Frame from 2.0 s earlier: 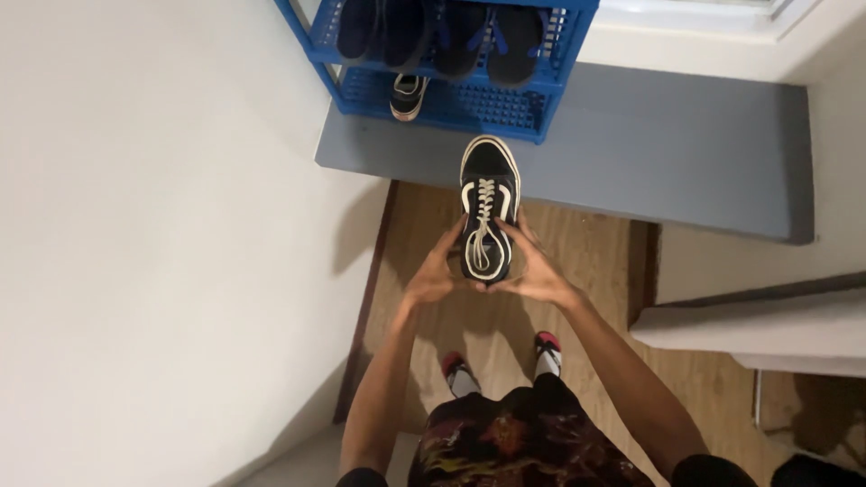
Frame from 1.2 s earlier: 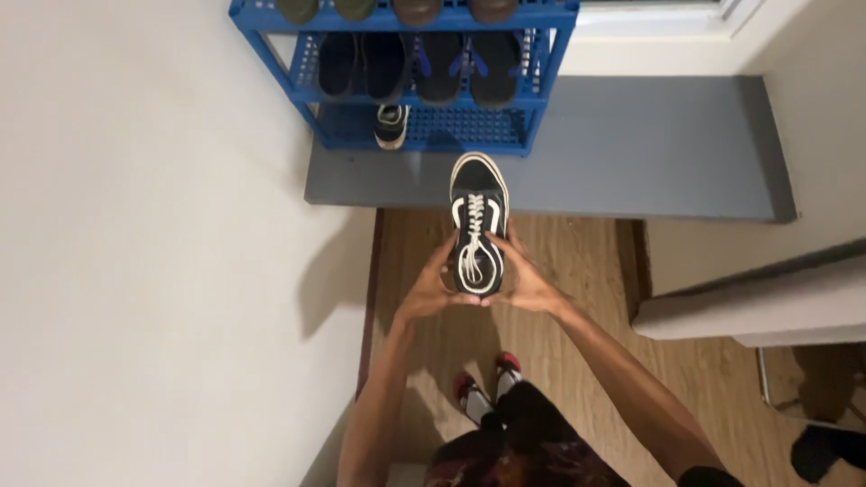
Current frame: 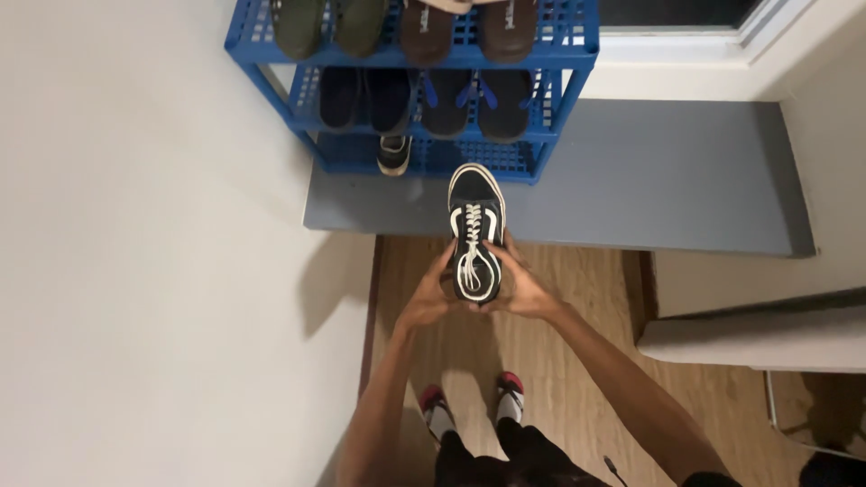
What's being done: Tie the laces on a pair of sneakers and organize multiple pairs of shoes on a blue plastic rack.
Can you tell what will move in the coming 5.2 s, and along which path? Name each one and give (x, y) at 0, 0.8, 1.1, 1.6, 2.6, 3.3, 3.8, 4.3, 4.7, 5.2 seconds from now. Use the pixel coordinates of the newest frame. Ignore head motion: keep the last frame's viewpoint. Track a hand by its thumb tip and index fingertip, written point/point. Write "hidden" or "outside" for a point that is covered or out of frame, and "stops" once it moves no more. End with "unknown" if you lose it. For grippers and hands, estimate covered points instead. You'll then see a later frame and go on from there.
black sneaker with white laces: (475, 234) (454, 233) (452, 235) (456, 232) (468, 198) (470, 173) (471, 167) stops
left hand: (476, 306)/(456, 238) (450, 309)/(437, 237) (447, 310)/(435, 238) (447, 305)/(442, 235) (465, 263)/(454, 203) (470, 226)/(461, 176) (471, 214)/(463, 168) (472, 209)/(464, 168) (473, 205)/(460, 168) (474, 201)/(458, 171)
right hand: (479, 313)/(485, 240) (455, 307)/(463, 240) (453, 309)/(461, 243) (457, 304)/(464, 239) (471, 268)/(477, 207) (479, 229)/(480, 175) (470, 217)/(480, 166) (469, 211)/(481, 162) (471, 208)/(484, 161) (471, 204)/(487, 162)

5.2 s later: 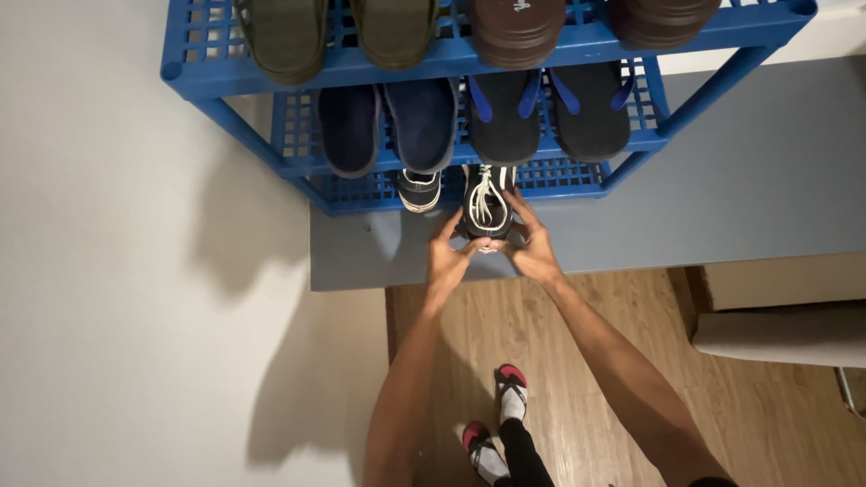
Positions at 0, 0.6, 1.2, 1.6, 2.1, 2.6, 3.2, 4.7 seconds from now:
black sneaker with white laces: (419, 189) (419, 189) (424, 198) (424, 202) (427, 203) stops
left hand: (491, 242)/(466, 204) (486, 234)/(413, 197) (487, 234)/(427, 189) (475, 232)/(427, 191) (440, 223)/(429, 190) (433, 217)/(429, 194) (438, 220)/(434, 202) (442, 220)/(437, 202)
right hand: (488, 246)/(504, 191) (490, 242)/(507, 189) (490, 237)/(499, 194) (491, 235)/(497, 198) (491, 232)/(496, 198) (491, 228)/(496, 197) (487, 224)/(491, 195) (487, 216)/(492, 188)

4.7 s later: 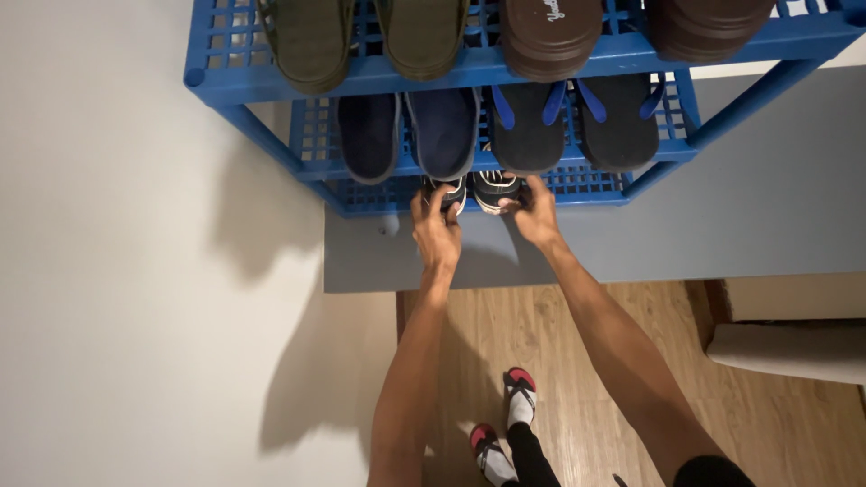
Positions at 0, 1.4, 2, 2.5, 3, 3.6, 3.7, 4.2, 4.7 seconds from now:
black sneaker with white laces: (497, 189) (495, 209) stops
black sneaker with white laces: (444, 192) (442, 221) stops
left hand: (455, 206)/(451, 186) (490, 273)/(483, 246) (512, 417)/(502, 374) outside outside outside outside outside outside
right hand: (500, 203)/(506, 175) (523, 250)/(543, 213) (551, 379)/(584, 316) outside/(637, 421) outside outside outside outside outside

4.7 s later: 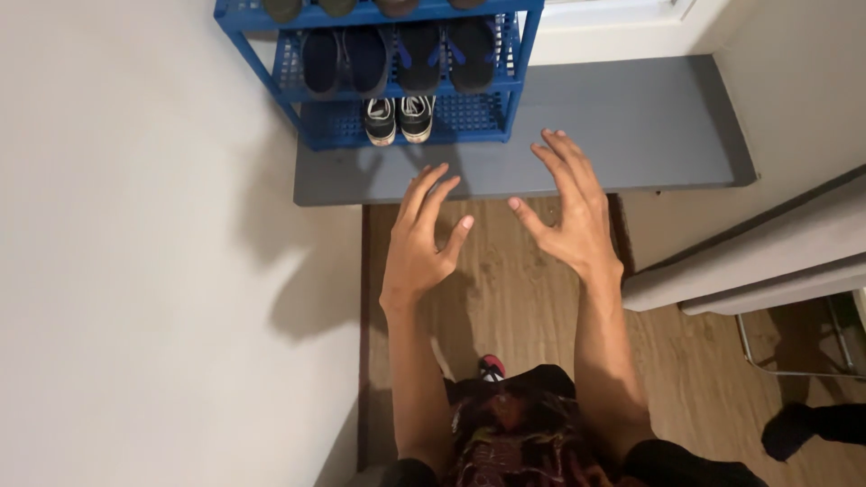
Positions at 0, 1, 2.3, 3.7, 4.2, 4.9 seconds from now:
left hand: (469, 219)/(454, 178) (482, 214)/(466, 173) (443, 198)/(430, 152) (436, 188)/(426, 140) (451, 169)/(442, 120) (477, 103)/(464, 52)
right hand: (512, 201)/(535, 146) (519, 198)/(542, 141) (481, 192)/(509, 135) (476, 181)/(507, 128) (491, 163)/(522, 110) (511, 96)/(541, 35)

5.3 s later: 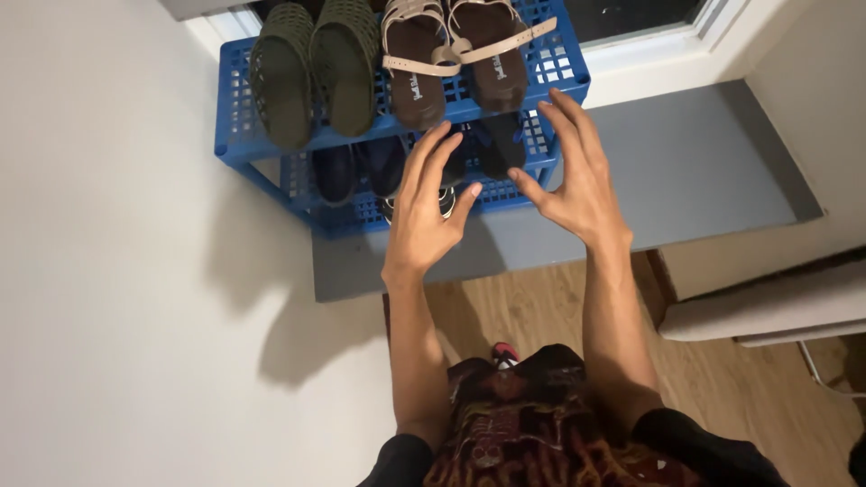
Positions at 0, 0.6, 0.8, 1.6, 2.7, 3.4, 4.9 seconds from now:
beige strappy sandal with brown sole: (490, 39) (490, 39) (490, 39) (490, 39) (490, 39) (490, 39) (510, 48)
left hand: (479, 190)/(456, 135) (485, 155)/(464, 97) (486, 146)/(463, 88) (495, 127)/(470, 56) (513, 125)/(491, 40) (527, 122)/(519, 41) (529, 110)/(543, 67)
right hand: (512, 177)/(542, 101) (510, 149)/(544, 70) (511, 145)/(543, 64) (506, 136)/(540, 48) (518, 123)/(562, 19) (536, 126)/(557, 22) (539, 113)/(561, 60)

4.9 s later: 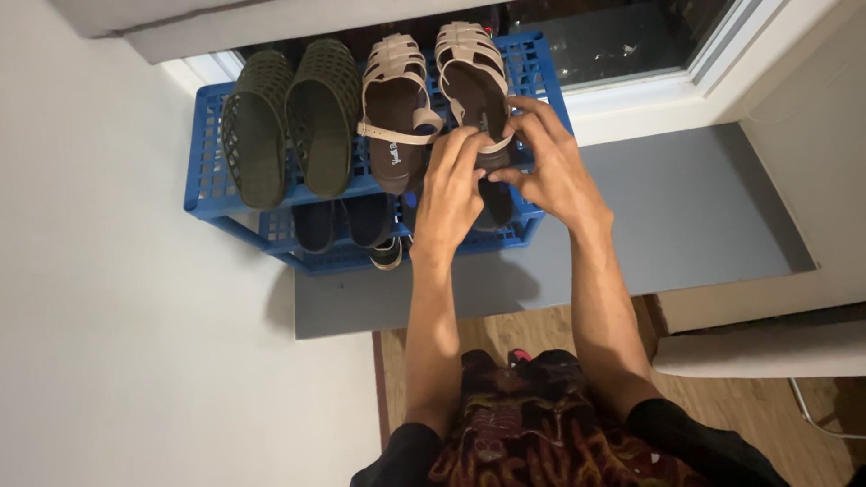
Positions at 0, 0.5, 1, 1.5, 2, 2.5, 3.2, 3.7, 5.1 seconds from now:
beige strappy sandal with brown sole: (476, 92) (479, 85) (493, 79) (499, 75) (500, 78) (500, 82) (502, 85) (502, 87) (434, 102)
left hand: (477, 175)/(486, 138) (480, 173)/(491, 138) (496, 169)/(504, 137) (502, 165)/(510, 136) (503, 166)/(508, 138) (502, 166)/(507, 140) (503, 168)/(508, 140) (505, 172)/(505, 126) (343, 221)/(311, 137)
right hand: (488, 178)/(506, 130) (492, 173)/(510, 128) (508, 171)/(527, 127) (513, 168)/(532, 127) (515, 168)/(532, 127) (517, 169)/(531, 131) (517, 171)/(530, 131) (516, 174)/(524, 120) (359, 221)/(360, 122)

